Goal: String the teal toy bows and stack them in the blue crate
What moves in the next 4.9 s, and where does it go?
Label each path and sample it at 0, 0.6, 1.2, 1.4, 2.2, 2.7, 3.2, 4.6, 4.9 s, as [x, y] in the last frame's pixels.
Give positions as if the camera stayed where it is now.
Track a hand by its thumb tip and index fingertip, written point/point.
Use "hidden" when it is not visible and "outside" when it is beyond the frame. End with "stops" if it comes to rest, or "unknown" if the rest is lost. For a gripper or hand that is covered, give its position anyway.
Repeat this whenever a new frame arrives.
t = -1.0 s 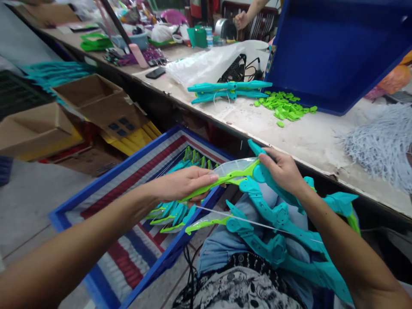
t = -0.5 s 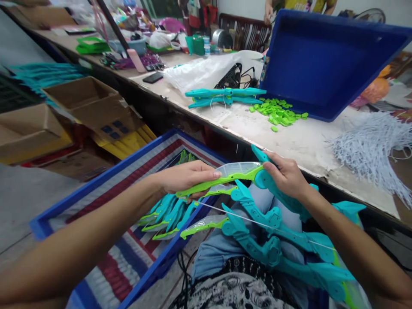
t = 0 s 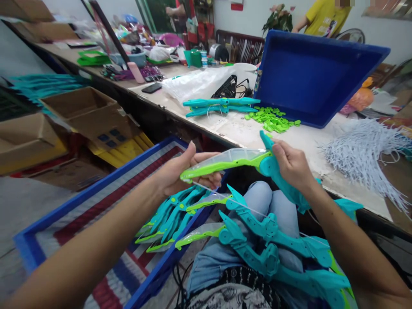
teal toy bow with green tips: [308, 197] [284, 155] [223, 151] [149, 154] [165, 189] [178, 202] hidden [210, 194] [210, 194]
left hand: [210, 152]/[220, 166] [269, 175]/[265, 168] [217, 140]/[237, 142] [153, 136]/[185, 135] [181, 189]/[182, 182] [191, 198]/[185, 201] unknown
right hand: [273, 144]/[262, 140] [191, 118]/[201, 102] [132, 156]/[120, 147] [200, 175]/[198, 151] [208, 174]/[193, 169] [266, 203]/[260, 189] [272, 235]/[267, 215] [280, 117]/[285, 116] [275, 124]/[277, 121]

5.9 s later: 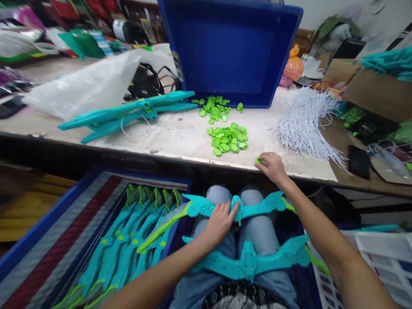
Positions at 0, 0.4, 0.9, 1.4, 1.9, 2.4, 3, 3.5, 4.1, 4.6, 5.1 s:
green plastic cap: [257, 161] [256, 195] [242, 209] [241, 213] hidden hidden hidden hidden hidden hidden hidden
green plastic cap: hidden hidden hidden hidden hidden hidden [260, 159] [242, 206] [242, 208] [242, 211] [241, 206]
left hand: [231, 222]/[238, 203] [240, 208]/[238, 204] [242, 211]/[240, 205] [243, 214]/[240, 204] [235, 229]/[241, 215] [237, 212]/[236, 199] [242, 206]/[239, 199] [243, 202]/[244, 203] [245, 205]/[241, 205] [245, 206]/[243, 204] [243, 207]/[242, 199]
right hand: [255, 162]/[256, 161] [255, 199]/[253, 191] [243, 218]/[239, 213] [242, 216]/[245, 200] [217, 155]/[212, 155] [220, 156]/[217, 156] [262, 163]/[255, 157] [242, 215]/[237, 211] [241, 213]/[240, 196] [239, 216]/[238, 194] [235, 151]/[237, 148]

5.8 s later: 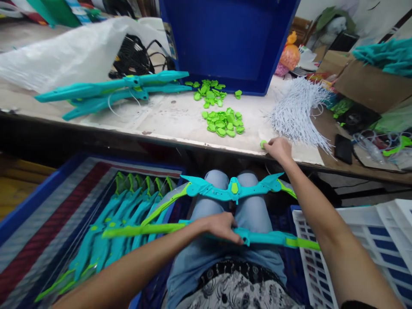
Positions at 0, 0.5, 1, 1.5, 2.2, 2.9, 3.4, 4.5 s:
teal toy bow with green tips: [243, 236] [239, 226] [238, 229] [239, 225] [234, 223] stops
green plastic cap: [263, 144] [260, 157] [239, 231] [237, 234] hidden hidden hidden hidden
green plastic cap: hidden hidden hidden hidden hidden [253, 150] [234, 224] [233, 224]
left hand: [242, 247]/[234, 243] [241, 224]/[237, 225] [242, 223]/[238, 225] [242, 231]/[236, 223] [232, 245]/[243, 221] [235, 220]/[236, 209] [239, 213]/[238, 217] [237, 223]/[236, 219]
right hand: [265, 144]/[267, 147] [258, 162]/[256, 156] [240, 237]/[235, 232] [237, 237]/[241, 216] [228, 134]/[229, 134] [254, 152]/[251, 149] [238, 232]/[233, 228] [231, 229]/[231, 207]

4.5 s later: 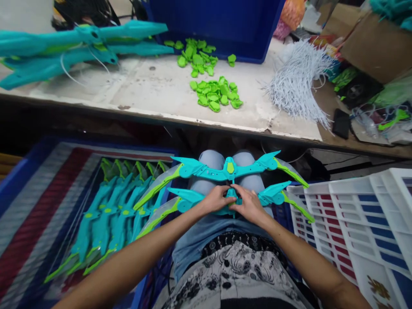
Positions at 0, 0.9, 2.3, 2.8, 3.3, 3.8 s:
teal toy bow with green tips: [230, 169] [223, 169] [217, 167] stops
teal toy bow with green tips: [232, 199] [234, 208] stops
green plastic cap: [230, 167] [224, 171] [218, 165] stops
left hand: [236, 199]/[235, 196] [227, 174]/[226, 162] [315, 212]/[305, 217] [294, 220]/[296, 221] [298, 220]/[304, 223] [302, 223]/[307, 227]
right hand: [230, 205]/[230, 185] [293, 87]/[295, 91] [317, 208]/[304, 206] [320, 223]/[314, 222] stops

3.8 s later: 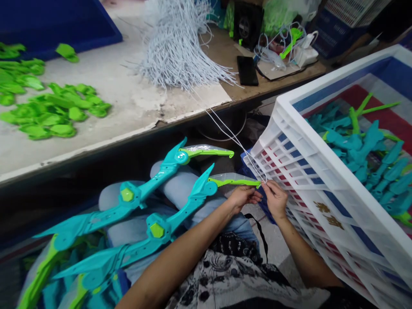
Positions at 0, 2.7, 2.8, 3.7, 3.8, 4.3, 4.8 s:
white bowstring: [237, 144] hidden [196, 244] [198, 238] stops
white bowstring: [224, 131] [225, 185] [225, 179] [231, 148] stops
right hand: [263, 184]/[260, 185] [233, 189]/[231, 192] [234, 183]/[232, 188] [231, 153]/[230, 155] stops

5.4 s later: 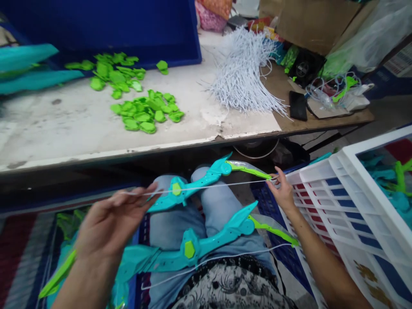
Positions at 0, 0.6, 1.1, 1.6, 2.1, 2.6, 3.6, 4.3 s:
teal toy bow with green tips: [177, 191] [180, 191] [205, 182] [199, 182] [201, 182] [190, 191] [171, 209] [170, 206]
green plastic cap: [176, 189] [178, 189] hidden hidden hidden hidden hidden [166, 205]
white bowstring: [203, 187] [190, 223] [135, 245] [137, 221] [140, 221] [145, 228] [127, 259] [132, 240]
left hand: [128, 196]/[120, 208] [112, 244]/[126, 214] outside/[27, 259] outside/[3, 223] outside/[12, 224] [3, 233]/outside [1, 256]/outside [21, 247]/[27, 231]
right hand: [268, 180]/[274, 166] [180, 207]/[169, 198] [166, 195]/[153, 190] [167, 198]/[155, 195] [168, 199]/[157, 193] [171, 201]/[156, 196] outside outside/[5, 177]

